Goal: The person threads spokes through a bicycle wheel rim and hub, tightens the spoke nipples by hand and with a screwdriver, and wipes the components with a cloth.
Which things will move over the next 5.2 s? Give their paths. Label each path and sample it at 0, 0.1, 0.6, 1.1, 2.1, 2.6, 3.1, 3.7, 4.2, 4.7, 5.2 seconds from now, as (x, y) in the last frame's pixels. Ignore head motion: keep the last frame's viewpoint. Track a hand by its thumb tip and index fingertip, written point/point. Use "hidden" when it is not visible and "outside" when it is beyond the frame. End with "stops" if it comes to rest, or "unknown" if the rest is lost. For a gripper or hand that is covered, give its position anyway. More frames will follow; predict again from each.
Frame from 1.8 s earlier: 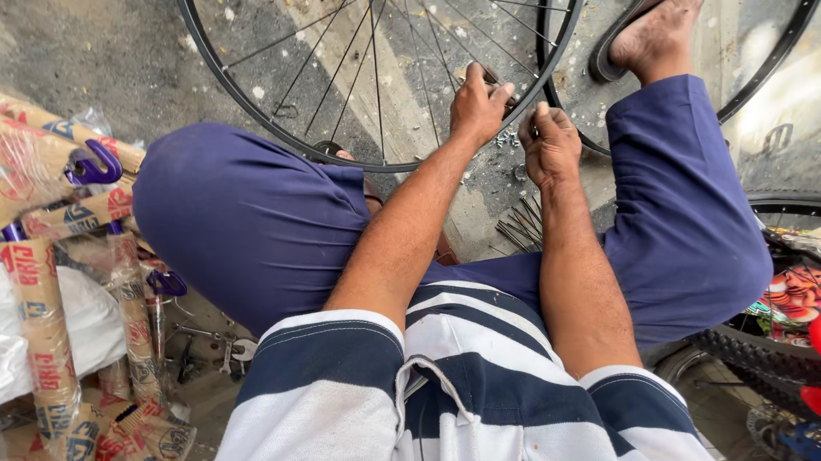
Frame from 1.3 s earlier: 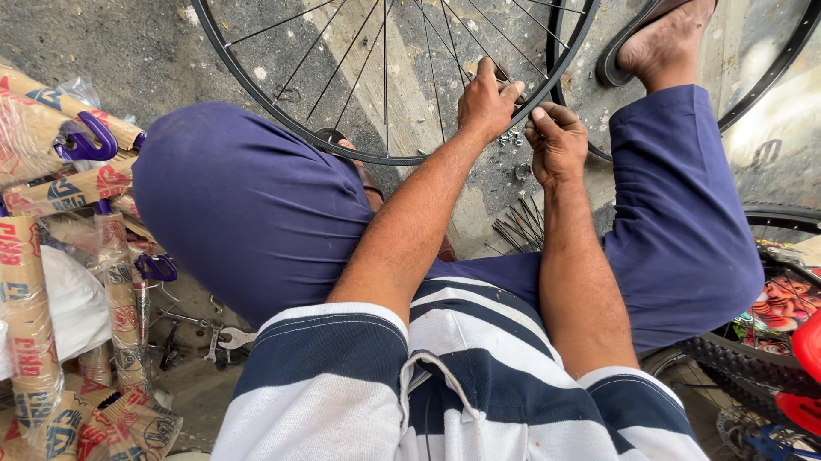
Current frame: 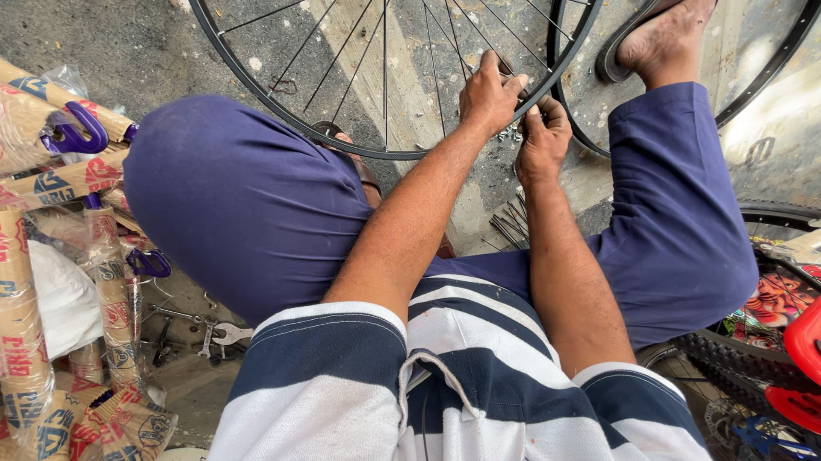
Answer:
black spoked bicycle wheel: (395, 32) (395, 31) (400, 27) (402, 31) outside outside outside outside outside outside outside
left hand: (525, 76)/(506, 67) (525, 76)/(506, 68) (528, 79)/(509, 73) (527, 81)/(510, 73) (533, 94)/(536, 60) (526, 79)/(529, 59) (526, 80)/(524, 67) (519, 80)/(511, 87) (524, 76)/(512, 72) (516, 78)/(510, 72) (511, 79)/(506, 73)
right hand: (530, 106)/(534, 98) (528, 109)/(533, 99) (530, 109)/(536, 99) (533, 110)/(540, 103) (526, 95)/(532, 79) (523, 97)/(528, 75) (526, 89)/(527, 75) (527, 87)/(527, 76) (529, 90)/(528, 80) (524, 94)/(524, 83) (521, 93)/(522, 83)

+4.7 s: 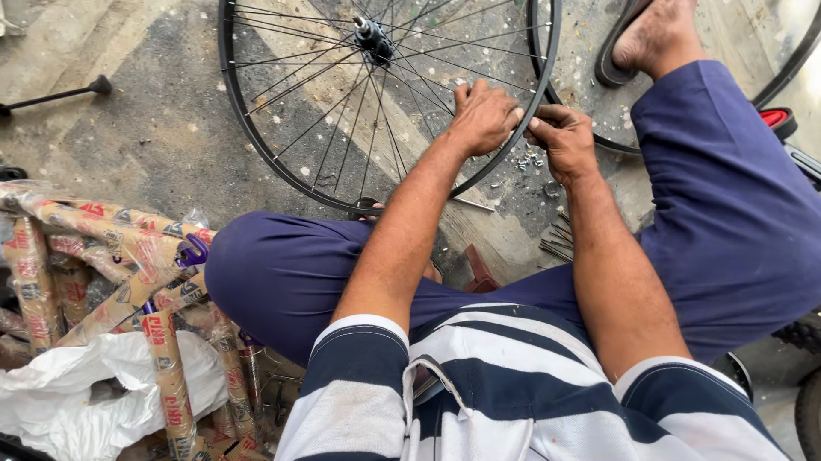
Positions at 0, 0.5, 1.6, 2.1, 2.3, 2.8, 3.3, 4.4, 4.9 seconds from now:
black spoked bicycle wheel: (382, 54) (381, 57) (388, 76) (401, 81) (402, 83) (401, 86) (407, 73) (407, 77) (414, 71)
left hand: (518, 112)/(514, 108) (514, 114)/(512, 110) (490, 145)/(483, 142) (517, 123)/(508, 114) (518, 123)/(508, 115) (518, 122)/(508, 114) (527, 117)/(503, 104) (526, 129)/(526, 120) (530, 117)/(525, 120)
right hand: (532, 122)/(530, 112) (528, 122)/(528, 113) (537, 111)/(537, 110) (533, 147)/(537, 139) (532, 146)/(537, 138) (526, 145)/(532, 139) (527, 138)/(531, 129) (541, 124)/(539, 122) (543, 119)/(537, 125)

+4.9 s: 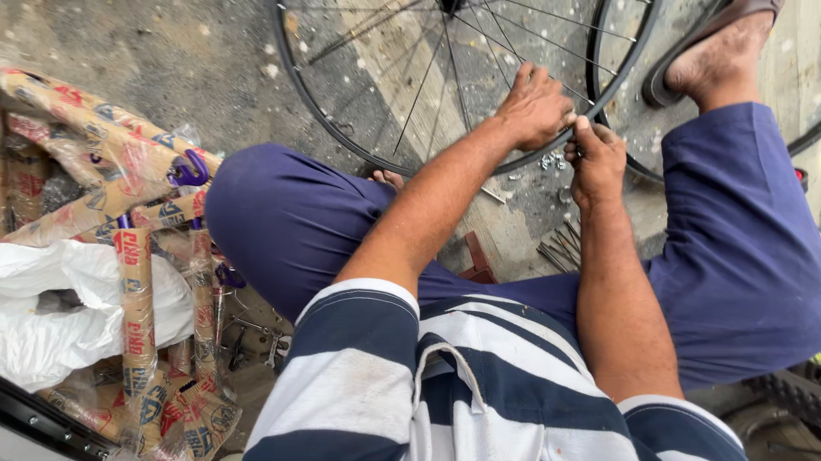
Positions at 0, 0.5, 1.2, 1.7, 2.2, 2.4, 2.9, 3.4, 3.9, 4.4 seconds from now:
black spoked bicycle wheel: (462, 36) outside outside outside outside outside outside outside outside outside
handful of silver spoke nipples: (576, 151) hidden hidden hidden (547, 145) (546, 144) (554, 140) (557, 137) hidden hidden
left hand: (567, 117)/(560, 119) (566, 119)/(559, 110) outside outside (554, 114)/(555, 108) (558, 115)/(555, 109) (570, 110)/(561, 108) (561, 54)/(549, 47) (440, 27)/(433, 8) (477, 112)/(449, 72)
right hand: (581, 122)/(571, 127) (576, 116)/(567, 121) (598, 102)/(573, 128) (600, 122)/(574, 123) (594, 119)/(543, 129) (593, 111)/(547, 122) (593, 107)/(555, 130) (595, 105)/(556, 122) (553, 101)/(559, 114) (563, 98)/(549, 125)

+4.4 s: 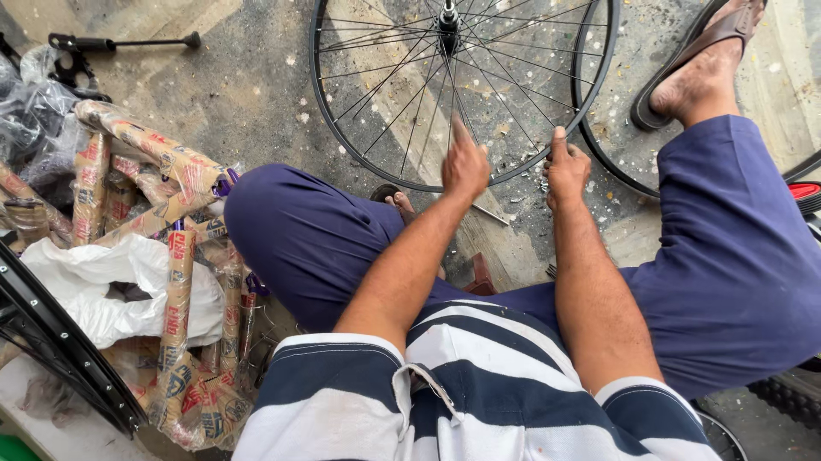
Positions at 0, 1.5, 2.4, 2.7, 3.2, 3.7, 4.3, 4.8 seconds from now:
black spoked bicycle wheel: (457, 44) (456, 108) (458, 107) (461, 94) (469, 69) (465, 70) (462, 77) (455, 82)
left hand: (479, 144)/(453, 112) (560, 143)/(538, 148) (555, 144)/(533, 145) (543, 144)/(530, 137) (546, 168)/(553, 157) (548, 160)/(543, 162) (551, 164)/(544, 167) (546, 163)/(538, 161)
right hand: (559, 127)/(550, 153) (557, 173)/(565, 164) (558, 166)/(563, 160) (556, 161)/(563, 157) (556, 175)/(559, 166) (551, 176)/(554, 165) (550, 179)/(551, 169) (570, 160)/(559, 166)

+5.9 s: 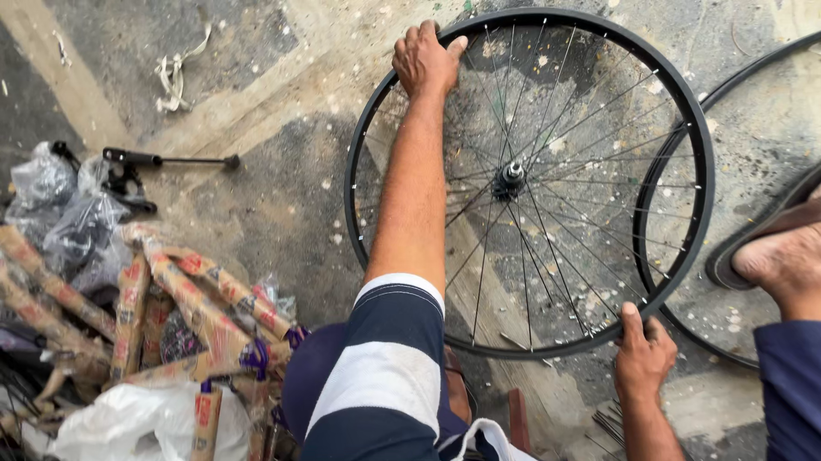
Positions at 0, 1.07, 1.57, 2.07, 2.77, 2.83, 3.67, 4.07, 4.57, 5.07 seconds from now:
black spoked bicycle wheel: (522, 181) (523, 187) (522, 190) (502, 196) (506, 201) (506, 203) (507, 194) (511, 196) (506, 209) (496, 229)
left hand: (465, 39)/(431, 22) (403, 69)/(409, 62) (394, 83)/(394, 77) (582, 122)/(574, 121) (612, 296)/(606, 284) (611, 293)/(606, 282) (618, 298)/(613, 286) (636, 299)/(626, 283) (567, 261)/(540, 244) (585, 304)/(575, 288)
right hand: (628, 306)/(631, 337) (634, 305)/(632, 327) (631, 307)/(632, 320) (654, 319)/(627, 323) (672, 310)/(621, 296) (673, 309)/(622, 296) (623, 307)/(625, 288) (636, 301)/(635, 293) (626, 297)/(624, 292) (637, 309)/(638, 312)

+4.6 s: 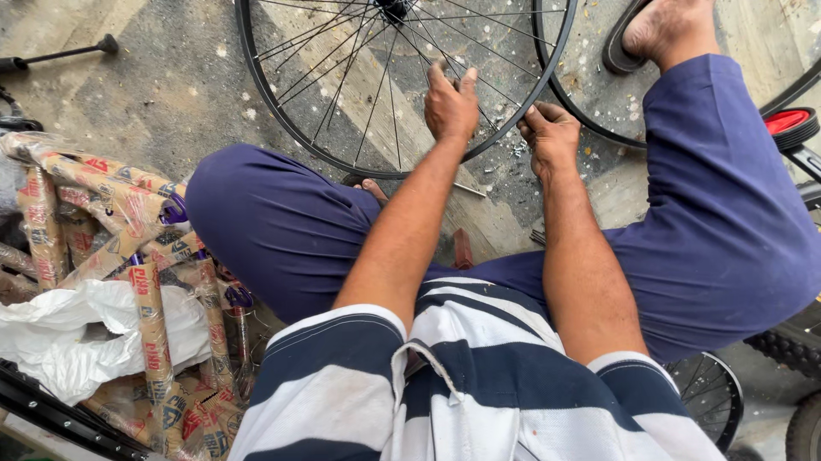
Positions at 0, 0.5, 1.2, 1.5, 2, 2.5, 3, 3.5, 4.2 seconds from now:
black spoked bicycle wheel: (403, 33) (401, 65) (419, 76) (421, 78) (422, 81) (425, 82) (425, 80) (433, 64) (432, 51)
left hand: (468, 73)/(442, 65) (495, 120)/(486, 111) (532, 106)/(522, 98) (531, 106)/(523, 98) (533, 107)/(524, 99) (535, 106)/(525, 98) (531, 108)/(525, 98) (536, 113)/(519, 94) (542, 106)/(523, 86)
right hand: (528, 102)/(527, 101) (538, 111)/(541, 115) (538, 131)/(545, 123) (536, 133)/(542, 133) (542, 132)/(547, 139) (538, 132)/(541, 131) (537, 133)/(541, 131) (539, 131)/(548, 122) (535, 133)/(547, 118)

